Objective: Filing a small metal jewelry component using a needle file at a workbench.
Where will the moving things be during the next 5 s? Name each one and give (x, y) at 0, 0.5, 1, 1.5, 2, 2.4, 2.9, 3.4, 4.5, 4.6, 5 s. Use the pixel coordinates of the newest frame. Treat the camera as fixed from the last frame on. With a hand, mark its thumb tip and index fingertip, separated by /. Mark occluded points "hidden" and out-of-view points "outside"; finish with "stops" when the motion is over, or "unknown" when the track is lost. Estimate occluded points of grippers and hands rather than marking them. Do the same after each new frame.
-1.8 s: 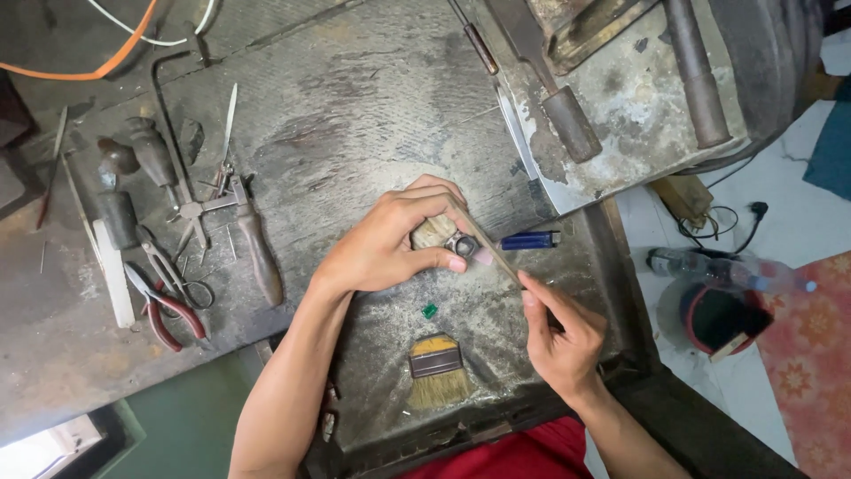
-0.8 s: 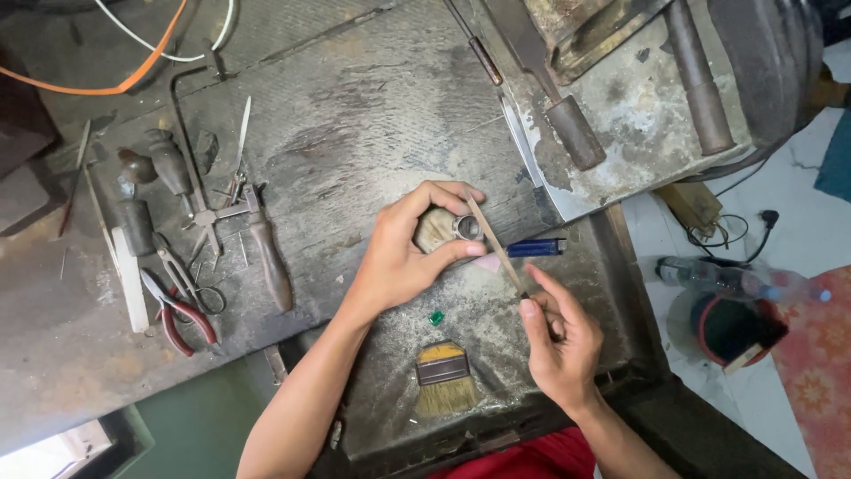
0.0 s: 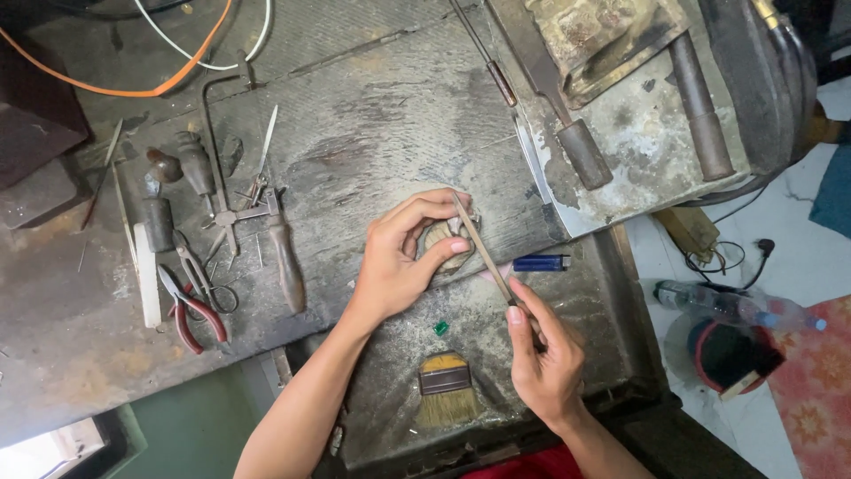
metal needle file: (489, 261) (477, 266) (475, 268) (471, 257) (462, 240) (463, 242) (464, 235) (459, 236) (481, 269) (468, 244) (479, 266)
left hand: (466, 243)/(459, 216) (449, 236)/(443, 206) (449, 236)/(445, 216) (451, 235)/(440, 218) (450, 233)/(442, 216) (453, 234)/(444, 214) (455, 234)/(446, 208) stops
right hand: (513, 316)/(515, 285) (502, 318)/(502, 292) (497, 318)/(495, 290) (492, 307)/(491, 279) (488, 293)/(487, 264) (492, 290)/(486, 263) (496, 285)/(484, 261) (492, 288)/(483, 262) (501, 312)/(501, 286) (495, 291)/(492, 265) (504, 304)/(493, 280)

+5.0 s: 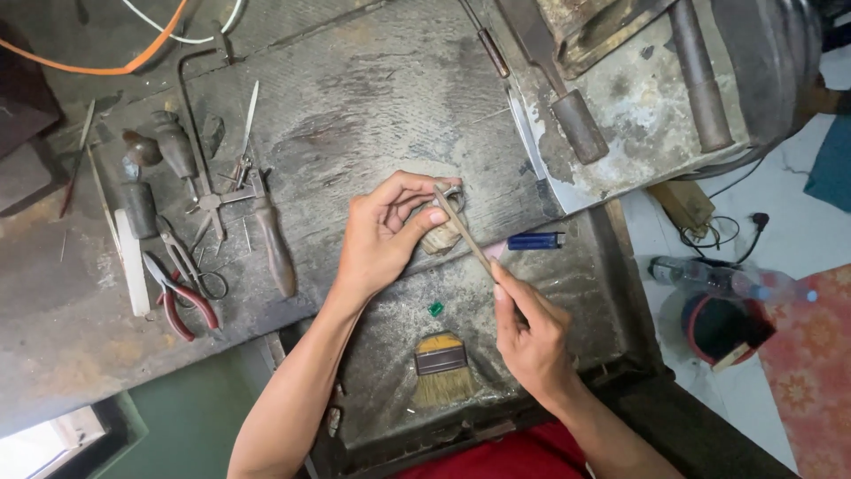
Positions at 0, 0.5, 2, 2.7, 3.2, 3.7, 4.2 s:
metal needle file: (475, 247) (463, 229) (448, 199) (467, 241) (464, 234) (438, 192) (472, 236)
right hand: (501, 286)/(490, 261) (492, 271)/(481, 247) (483, 259)/(473, 233) (489, 282)/(481, 258) (487, 278)/(482, 253) (470, 240)/(458, 216) (492, 275)/(484, 252)

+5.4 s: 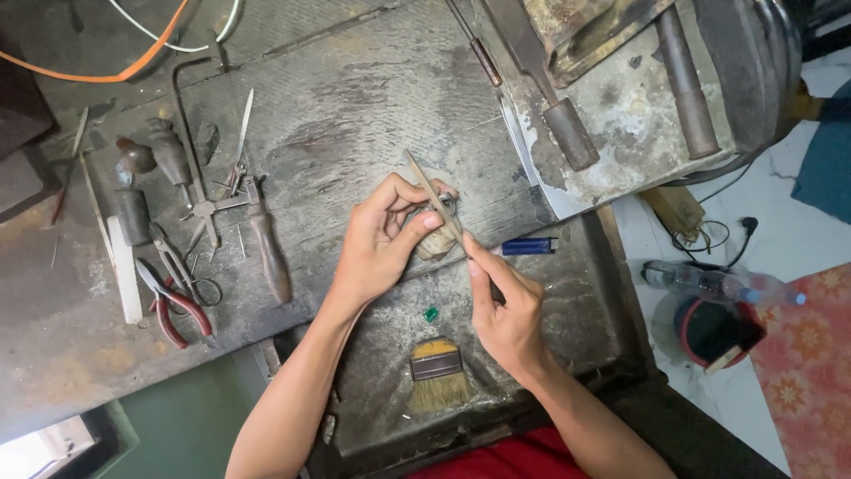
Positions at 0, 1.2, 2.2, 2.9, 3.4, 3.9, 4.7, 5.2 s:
metal needle file: (444, 214) (465, 251) (465, 255) (446, 217) (439, 194) (448, 197) (460, 218) (461, 220)
left hand: (441, 217)/(432, 203) (441, 217)/(429, 206) (441, 217)/(427, 208) (446, 220)/(432, 202) (454, 218)/(432, 206) stops
right hand: (477, 267)/(466, 242) (481, 286)/(472, 264) (480, 291)/(475, 267) (476, 268)/(465, 242) (471, 251)/(464, 225) (479, 256)/(471, 231) (484, 263)/(476, 237) (483, 264)/(475, 239)

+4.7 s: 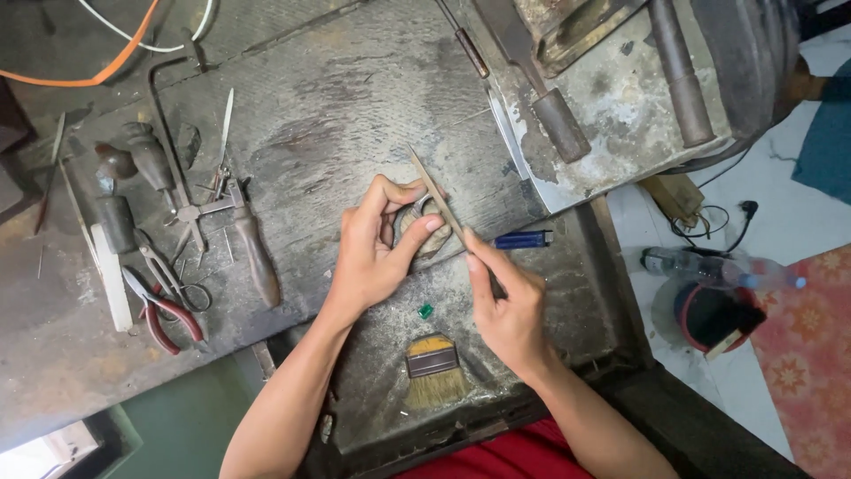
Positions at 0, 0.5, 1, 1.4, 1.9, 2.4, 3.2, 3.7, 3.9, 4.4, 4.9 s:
metal needle file: (448, 216) (449, 217) (454, 225) (461, 243) (459, 239) (458, 239) (431, 189) (429, 186) (453, 234) (448, 228) (443, 186)
right hand: (474, 261)/(465, 235) (473, 262)/(464, 237) (475, 264)/(465, 239) (479, 282)/(471, 255) (478, 279)/(471, 251) (477, 280)/(471, 253) (460, 243)/(450, 214) (461, 243)/(454, 215) (475, 279)/(467, 252) (470, 276)/(462, 250) (474, 242)/(465, 212)

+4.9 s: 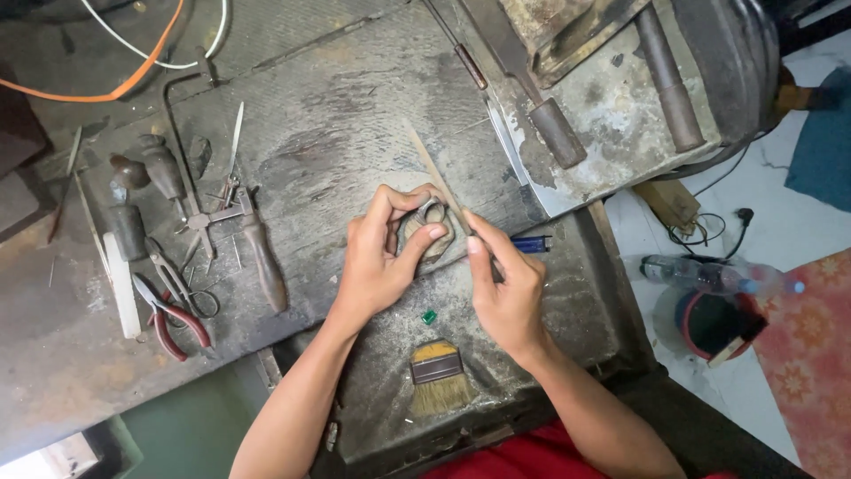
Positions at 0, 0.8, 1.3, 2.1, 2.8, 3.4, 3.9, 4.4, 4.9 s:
metal needle file: (445, 192) (441, 171) (435, 176) (431, 207) (443, 192) (440, 179) (481, 215) (487, 255) (495, 283)
small silver ring: (433, 213) (434, 212) (432, 237) (444, 248) (425, 221) (446, 218) (469, 239) stops
left hand: (444, 226)/(421, 208) (445, 230)/(425, 206) (460, 260)/(432, 228) (464, 268)/(437, 229) (439, 235)/(420, 218) (464, 237)/(449, 203) (472, 254)/(456, 196) (466, 251)/(442, 191) (467, 248)/(433, 196)
right hand: (476, 244)/(467, 216) (475, 226)/(460, 199) (456, 233)/(455, 216) (463, 251)/(459, 241) (467, 233)/(464, 231) (473, 225)/(468, 222) (526, 266)/(521, 233) (525, 312)/(520, 285) (526, 327)/(525, 301)

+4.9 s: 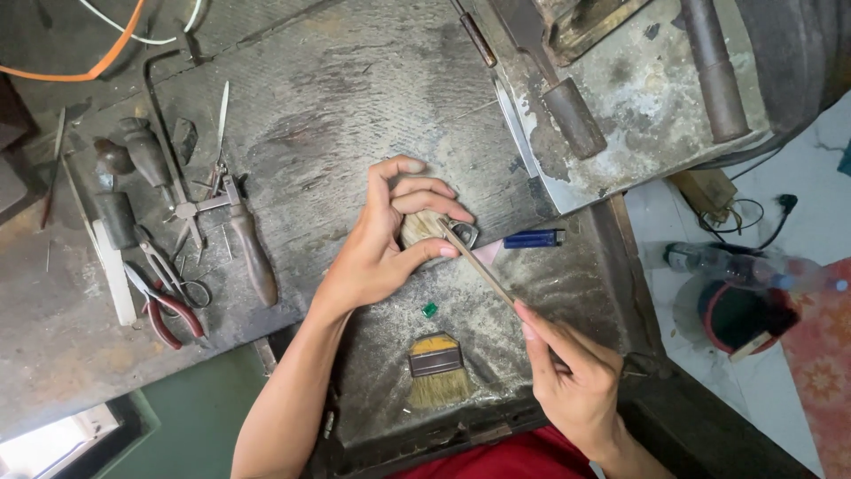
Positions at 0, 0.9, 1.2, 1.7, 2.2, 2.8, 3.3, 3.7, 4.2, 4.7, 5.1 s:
metal needle file: (493, 282) (484, 264) (457, 231) (462, 243) (466, 244) (492, 272) (478, 255) (453, 223) (455, 226) (461, 226) (487, 262)
left hand: (459, 249)/(424, 189) (463, 244)/(407, 171) (463, 245)/(406, 171) (463, 246)/(407, 173) (462, 246)/(407, 176) (465, 247)/(408, 179) (465, 248)/(409, 181) (463, 246)/(410, 179) (466, 247)/(412, 179) (467, 247)/(414, 187) (465, 245)/(415, 185)
right hand: (524, 330)/(524, 304) (516, 316)/(515, 288) (503, 291)/(501, 264) (504, 296)/(503, 271) (505, 292)/(503, 268) (521, 316)/(519, 291) (511, 301)/(509, 279) (491, 274)/(489, 248) (490, 271)/(487, 247) (494, 275)/(493, 250) (515, 304)/(515, 282)

